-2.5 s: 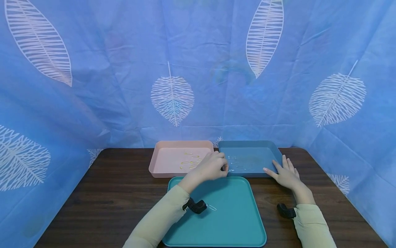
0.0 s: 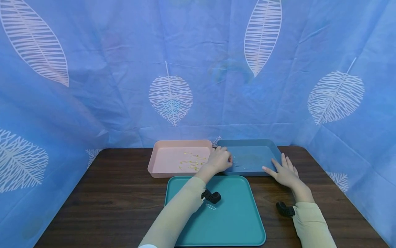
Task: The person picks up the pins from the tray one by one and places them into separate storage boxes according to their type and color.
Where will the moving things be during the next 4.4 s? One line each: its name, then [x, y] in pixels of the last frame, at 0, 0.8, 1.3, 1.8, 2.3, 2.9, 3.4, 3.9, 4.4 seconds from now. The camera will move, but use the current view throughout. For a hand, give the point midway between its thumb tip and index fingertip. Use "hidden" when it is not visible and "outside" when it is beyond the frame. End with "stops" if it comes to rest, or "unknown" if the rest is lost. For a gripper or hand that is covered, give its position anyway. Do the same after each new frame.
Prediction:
left hand: [235, 163] [234, 163] [229, 167] [223, 175] [217, 185] [212, 199] [212, 204] [212, 207] [211, 208]

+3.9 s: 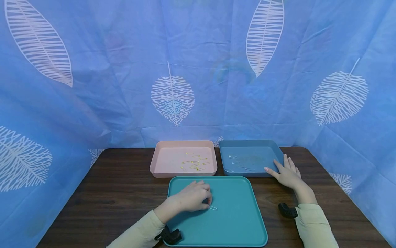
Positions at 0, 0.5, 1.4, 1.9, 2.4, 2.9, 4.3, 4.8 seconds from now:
silver paper clip: [213, 207] [213, 208] [213, 210] [215, 205] [221, 192] [227, 184] [239, 164] [241, 161]
left hand: [213, 208] [213, 209] [212, 210] [213, 203] [220, 191] [227, 184] [241, 164] [243, 161]

